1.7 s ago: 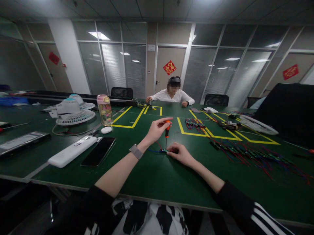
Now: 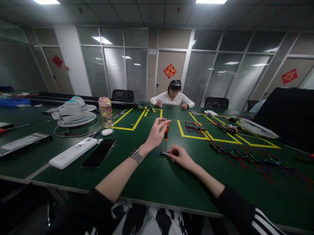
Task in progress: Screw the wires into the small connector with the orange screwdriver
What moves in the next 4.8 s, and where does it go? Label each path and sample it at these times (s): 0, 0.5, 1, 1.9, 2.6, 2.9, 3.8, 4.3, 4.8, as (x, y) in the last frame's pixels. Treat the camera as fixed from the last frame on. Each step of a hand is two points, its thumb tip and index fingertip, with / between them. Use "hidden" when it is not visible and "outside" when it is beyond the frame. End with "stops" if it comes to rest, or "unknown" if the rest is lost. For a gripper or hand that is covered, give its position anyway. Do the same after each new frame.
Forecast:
left hand: (168, 125)/(172, 121) (167, 125)/(171, 121) (168, 126)/(169, 122) (171, 127)/(172, 123) (112, 144)/(102, 139) (113, 144)/(104, 139) (112, 147)/(108, 136) (170, 125)/(174, 121) (170, 129)/(175, 123)
right hand: (168, 154)/(169, 155) (168, 154)/(168, 155) (168, 155)/(168, 155) (167, 152)/(168, 149) (164, 136)/(168, 134) (165, 136)/(168, 134) (164, 137)/(168, 135) (164, 138)/(164, 133) (167, 155)/(167, 154)

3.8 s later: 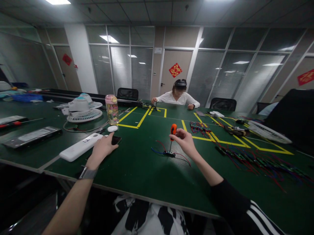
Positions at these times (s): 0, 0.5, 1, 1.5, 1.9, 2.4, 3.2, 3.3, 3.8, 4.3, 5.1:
orange-handled screwdriver: (173, 136) (170, 141) (171, 135) (172, 136) (172, 135) (169, 134) (164, 133) (165, 133) (171, 148) (170, 146) (173, 137)
left hand: (118, 144)/(114, 133) (175, 125)/(180, 121) (176, 128)/(181, 122) (177, 126)/(179, 121) (176, 124)/(180, 122) (204, 171)/(218, 156) outside (245, 216)/(251, 210) (182, 132)/(183, 130) (181, 131)/(180, 130) (182, 133)/(181, 128)
right hand: (170, 136)/(173, 134) (169, 137)/(168, 132) (171, 155)/(171, 153) (171, 154)/(171, 154) (171, 152)/(170, 149) unknown

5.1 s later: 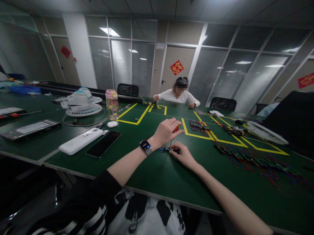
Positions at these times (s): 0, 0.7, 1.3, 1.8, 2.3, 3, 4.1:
left hand: (183, 131)/(181, 125) (176, 122)/(181, 119) (175, 120)/(178, 117) (174, 121)/(177, 117) (172, 120)/(175, 116) (174, 120)/(178, 117) (176, 122)/(179, 119)

